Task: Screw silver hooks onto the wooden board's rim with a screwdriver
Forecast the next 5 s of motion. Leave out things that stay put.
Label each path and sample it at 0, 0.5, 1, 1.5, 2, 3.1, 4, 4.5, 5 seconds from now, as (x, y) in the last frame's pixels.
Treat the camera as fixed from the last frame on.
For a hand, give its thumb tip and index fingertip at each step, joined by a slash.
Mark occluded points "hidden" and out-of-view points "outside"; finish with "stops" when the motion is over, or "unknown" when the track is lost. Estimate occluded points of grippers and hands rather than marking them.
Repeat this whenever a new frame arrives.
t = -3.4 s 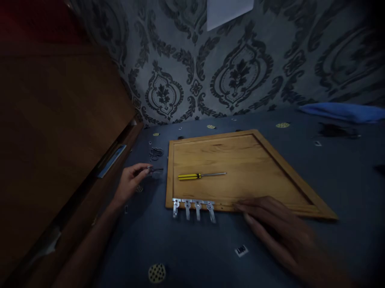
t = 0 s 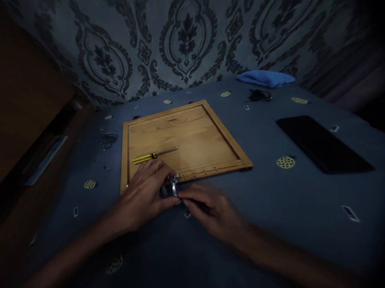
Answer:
left hand: (179, 197)/(176, 180) (176, 195)/(174, 180) (175, 194)/(170, 174) (178, 195)/(172, 180) (178, 195)/(173, 184) (181, 197)/(177, 181) stops
right hand: (186, 199)/(174, 199) (190, 195)/(173, 188) (192, 192)/(173, 185) (190, 193)/(172, 187) (189, 192)/(172, 186) (190, 193)/(175, 186) (186, 192)/(175, 187) (188, 192)/(175, 186) (186, 196)/(175, 187)

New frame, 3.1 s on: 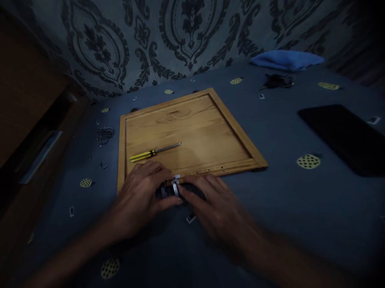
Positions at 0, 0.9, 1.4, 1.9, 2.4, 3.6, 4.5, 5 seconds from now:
left hand: (183, 200)/(178, 182) (183, 198)/(177, 181) (183, 198)/(178, 181) (182, 199)/(178, 182) (181, 198)/(178, 182) (172, 199)/(171, 178) (179, 198)/(173, 184) (177, 198)/(174, 185)

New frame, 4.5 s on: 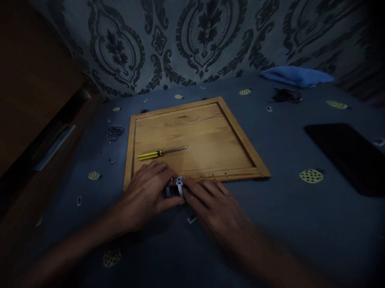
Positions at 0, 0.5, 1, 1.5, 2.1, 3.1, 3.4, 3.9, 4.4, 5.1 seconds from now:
small metal screw: hidden hidden hidden hidden hidden hidden (103, 160) (127, 170) (129, 169) (178, 180)
left hand: (183, 198)/(178, 184) (180, 198)/(179, 185) (181, 198)/(181, 183) (171, 181)/(166, 166) (87, 154)/(87, 149) (99, 152)/(97, 148) (104, 155)/(104, 157) (123, 172)/(128, 171) (126, 171)/(129, 172) (172, 178)/(176, 182)

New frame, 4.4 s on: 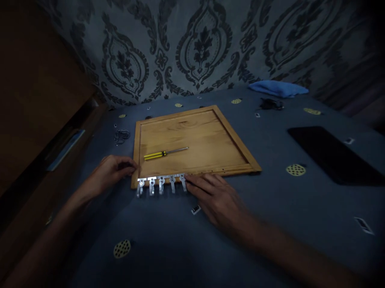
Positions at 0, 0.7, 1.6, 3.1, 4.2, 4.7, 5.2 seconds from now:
small metal screw: (137, 168) (182, 175) stops
left hand: (135, 169)/(137, 170) (178, 172)/(181, 176) (181, 173)/(184, 176) (183, 171)/(184, 172) (182, 191)/(182, 167) (183, 191)/(181, 170) (184, 192)/(180, 175)

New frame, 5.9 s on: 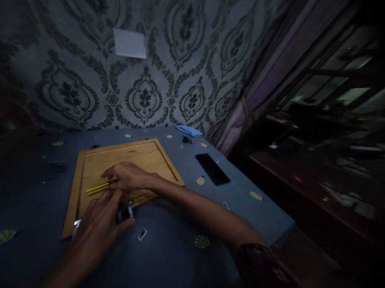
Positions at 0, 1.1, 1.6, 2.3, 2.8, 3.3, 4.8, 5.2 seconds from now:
yellow and black screwdriver: (110, 184) (155, 167) (143, 185) (141, 186) (141, 187) (141, 187) (126, 184) (130, 183)
right hand: (111, 186)/(104, 181) (148, 165)/(151, 162) (137, 183)/(138, 183) (136, 185)/(136, 184) (136, 187)/(135, 185) (135, 187)/(135, 187) (107, 190)/(122, 184) (113, 186)/(126, 185)

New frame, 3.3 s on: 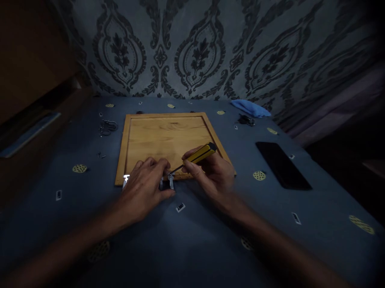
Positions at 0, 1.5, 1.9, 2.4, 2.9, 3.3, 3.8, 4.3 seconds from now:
yellow and black screwdriver: (188, 162) (172, 156) (177, 156) (178, 155) (179, 155) stops
right hand: (184, 161)/(185, 161) (160, 155)/(171, 154) (166, 153)/(174, 156) (169, 153)/(176, 156) (170, 154)/(175, 156) (169, 154)/(172, 151) (167, 155)/(173, 150) (166, 158)/(176, 152)

